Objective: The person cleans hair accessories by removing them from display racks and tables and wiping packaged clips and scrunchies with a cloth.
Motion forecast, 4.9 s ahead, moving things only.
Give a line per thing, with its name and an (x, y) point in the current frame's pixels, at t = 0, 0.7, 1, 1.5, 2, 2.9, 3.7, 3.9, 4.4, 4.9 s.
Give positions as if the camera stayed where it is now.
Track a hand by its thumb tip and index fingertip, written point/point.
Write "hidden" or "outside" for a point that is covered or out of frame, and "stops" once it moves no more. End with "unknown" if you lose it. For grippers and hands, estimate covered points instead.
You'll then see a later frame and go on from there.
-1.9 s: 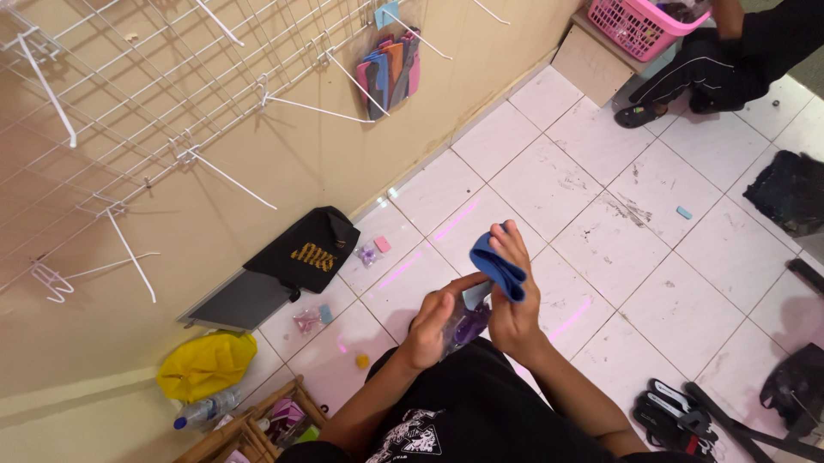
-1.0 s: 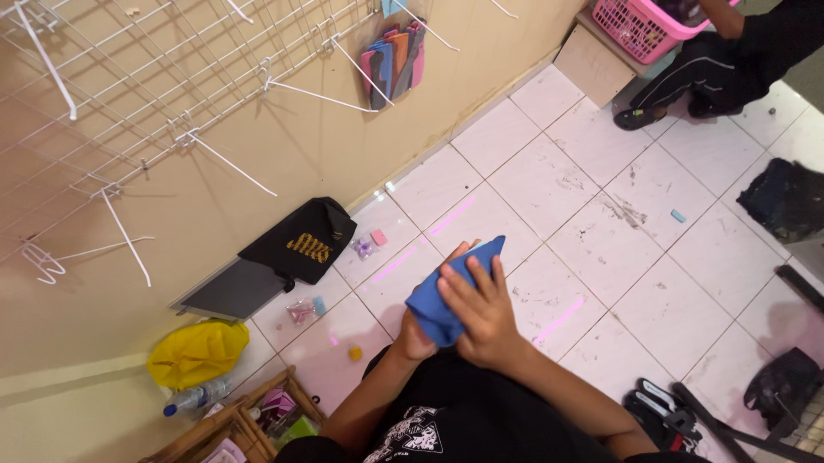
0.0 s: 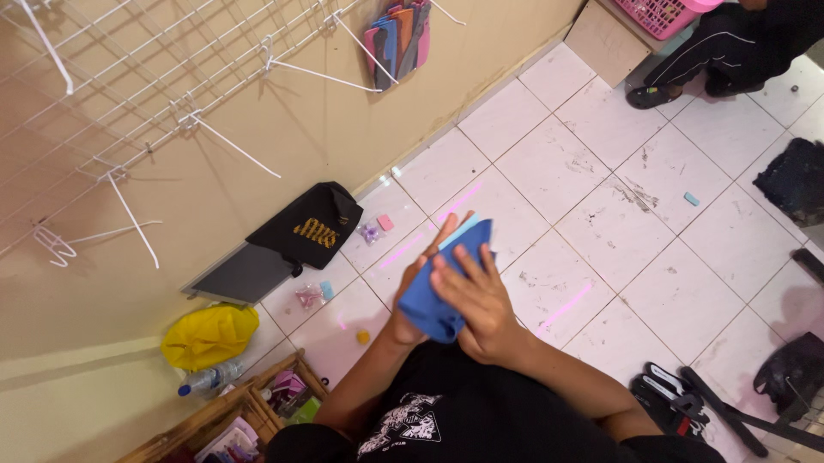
blue folded cloth: (444, 283) (422, 286) (512, 246) (437, 242) (427, 260) (429, 267) (473, 270) (474, 238) (449, 298) (511, 254)
packaged purple hair claw with blue tag: (447, 255) (432, 244) (428, 266) (437, 304) (434, 311) (445, 232) (444, 219) (444, 216) (444, 208) (472, 202)
left hand: (416, 263)/(448, 227) (398, 235)/(433, 215) (387, 244)/(409, 208) (389, 262)/(440, 228) (375, 268)/(433, 225) (380, 280)/(433, 217) (464, 301)/(462, 213) (481, 281)/(453, 216) (393, 193)/(422, 150) (411, 166)/(453, 124)
right hand: (468, 306)/(443, 264) (447, 306)/(414, 272) (505, 250)/(487, 225) (448, 283)/(425, 232) (447, 276)/(417, 242) (439, 290)/(414, 257) (479, 288)/(480, 241) (473, 268)/(473, 221) (491, 322)/(446, 305) (545, 231)/(504, 215)

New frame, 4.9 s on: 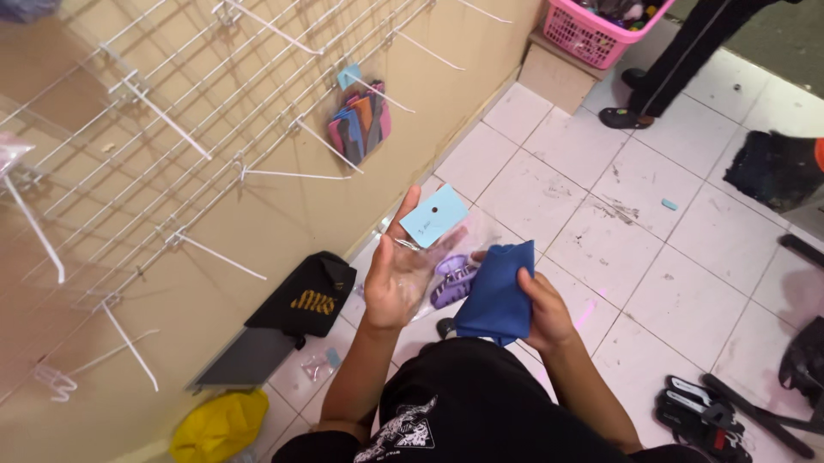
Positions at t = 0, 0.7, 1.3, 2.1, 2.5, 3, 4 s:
blue folded cloth: (497, 296) (444, 241) (439, 245) (510, 241) (472, 245) (541, 221) (522, 256)
packaged purple hair claw with blue tag: (444, 257) (449, 201) (452, 197) (408, 214) (450, 224) (473, 229) (463, 219)
left hand: (381, 234)/(417, 188) (387, 223)/(410, 176) (363, 252)/(415, 169) (328, 229)/(333, 171) (401, 211)/(417, 172) (433, 217)/(446, 175) (383, 230)/(385, 169)
right hand: (524, 270)/(485, 258) (451, 268)/(427, 223) (450, 247)/(422, 220) (515, 230)/(485, 235) (490, 247)/(467, 233) (539, 222)/(525, 209) (551, 231)/(511, 218)

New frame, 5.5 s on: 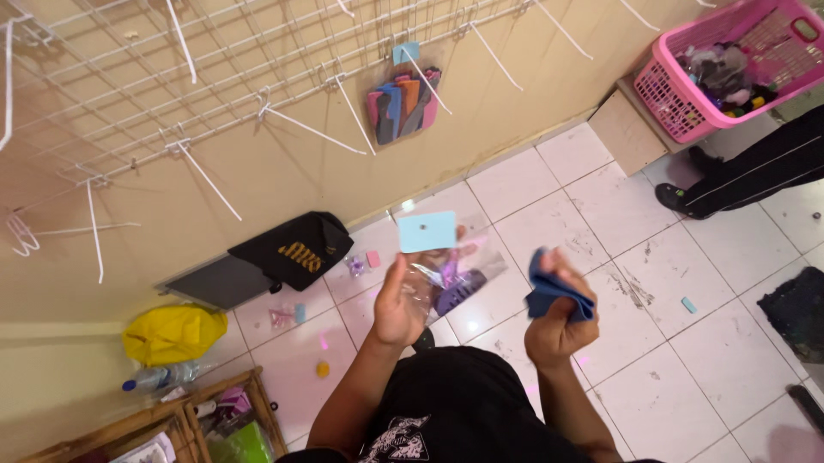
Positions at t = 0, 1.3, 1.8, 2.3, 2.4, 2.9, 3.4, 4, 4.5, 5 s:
blue folded cloth: (558, 289) (509, 289) (459, 298) (486, 316) (493, 290) (455, 308) (357, 96) outside outside outside
packaged purple hair claw with blue tag: (445, 266) (436, 261) (456, 265) (444, 267) (465, 235) (383, 212) (228, 85) hidden hidden hidden
left hand: (399, 253)/(443, 230) (390, 253)/(437, 249) (435, 299)/(462, 267) (393, 262)/(394, 217) (377, 257)/(344, 209) (342, 227)/(363, 199) (221, 99)/(213, 58) unknown
right hand: (558, 289)/(551, 270) (531, 276)/(496, 272) (459, 308)/(445, 285) (523, 292)/(490, 273) (526, 285)/(497, 247) (453, 298)/(440, 277) (367, 87)/(317, 50) outside outside outside

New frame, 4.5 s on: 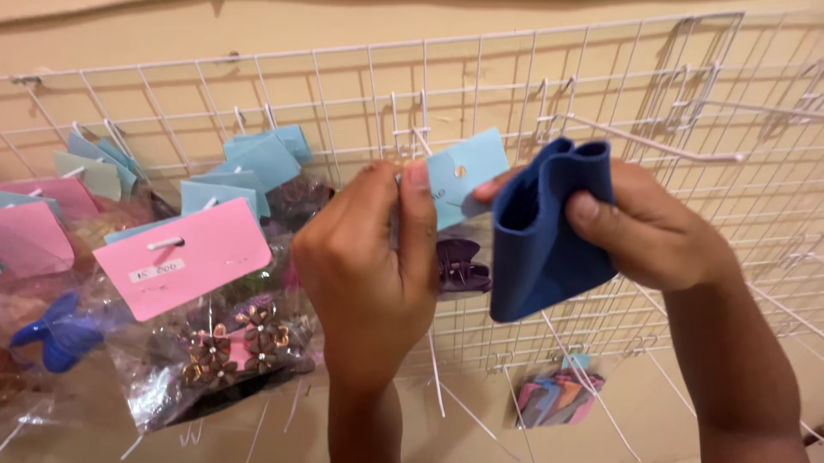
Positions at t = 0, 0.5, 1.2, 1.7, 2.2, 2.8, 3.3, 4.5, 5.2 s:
blue folded cloth: (547, 231) (559, 200) (461, 160) (466, 402) outside outside outside outside outside
packaged purple hair claw with blue tag: (457, 225) (485, 202) (412, 158) hidden hidden hidden hidden hidden hidden
left hand: (419, 168)/(413, 195) (441, 143)/(448, 159) (412, 168)/(380, 154) (440, 419)/(414, 398) outside outside outside outside outside
right hand: (578, 208)/(512, 199) (588, 165)/(518, 159) (481, 134)/(451, 150) (483, 384)/(449, 381) outside outside outside outside outside

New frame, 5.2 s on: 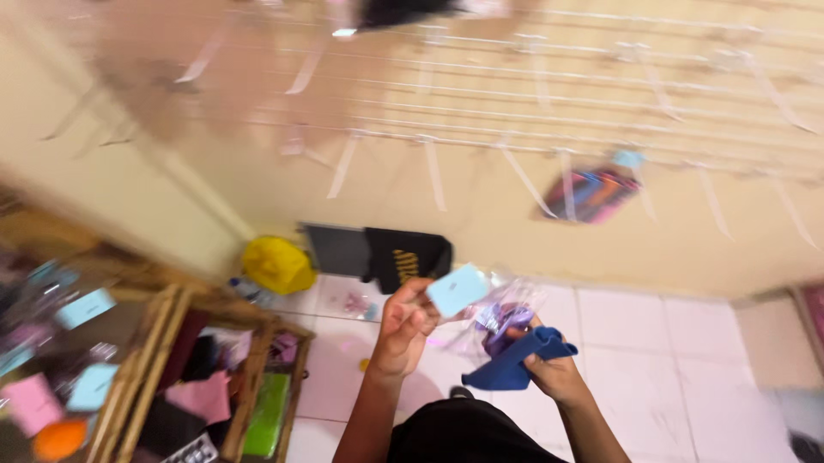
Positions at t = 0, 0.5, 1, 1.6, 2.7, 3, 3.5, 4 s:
blue folded cloth: (519, 359) (639, 410) outside outside (617, 339) (616, 359) (620, 395) (672, 346)
packaged lavender hair claw with blue tag: (491, 310) (632, 347) (674, 408) (642, 364) (618, 305) (627, 322) (580, 326) (628, 393)
left hand: (429, 312)/(441, 292) (590, 312)/(625, 300) (643, 355)/(687, 348) (641, 331)/(671, 328) (602, 331)/(622, 301) (618, 340)/(641, 316) (555, 308)/(578, 290) (616, 355)/(644, 354)
right hand: (518, 356)/(505, 331) (653, 411)/(646, 377) outside/(665, 443) outside/(816, 443) (613, 361)/(623, 311) (624, 387)/(631, 333) (629, 423)/(600, 384) (677, 366)/(691, 320)

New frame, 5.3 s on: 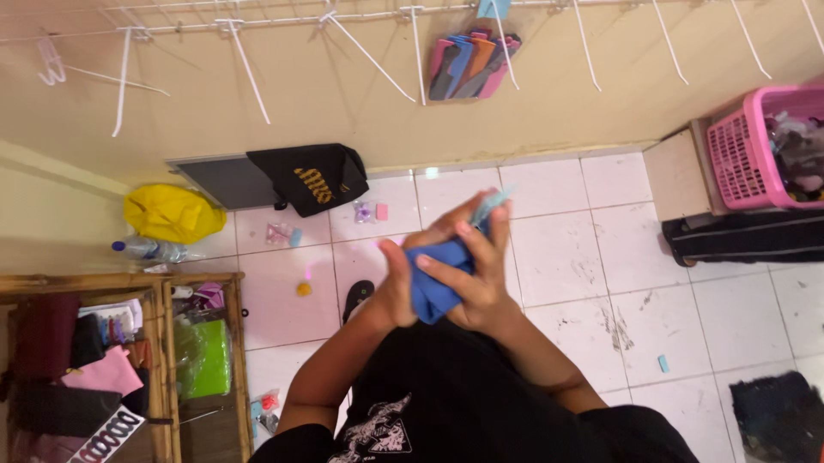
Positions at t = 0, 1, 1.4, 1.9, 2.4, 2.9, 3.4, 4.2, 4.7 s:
blue folded cloth: (440, 277) (520, 276) (512, 316) (450, 296) (476, 310) (457, 297) (500, 289) (386, 318) (388, 297)
packaged lavender hair claw with blue tag: (482, 219) (454, 216) (470, 229) (434, 220) (422, 240) (456, 235) (477, 299) (389, 236) (417, 259)
left hand: (379, 246)/(483, 215) (392, 203)/(426, 160) (408, 206)/(441, 163) (373, 211)/(405, 170) (348, 205)/(382, 163) (410, 200)/(447, 175) (476, 242)/(513, 236) (326, 210)/(363, 165) (368, 234)/(418, 212)
right hand: (435, 267)/(423, 249) (504, 284)/(482, 278) (514, 324)/(491, 303) (443, 310)/(435, 302) (464, 313)/(463, 300) (461, 312)/(445, 290) (502, 307)/(505, 271) (392, 319)/(375, 312) (393, 309)/(383, 281)

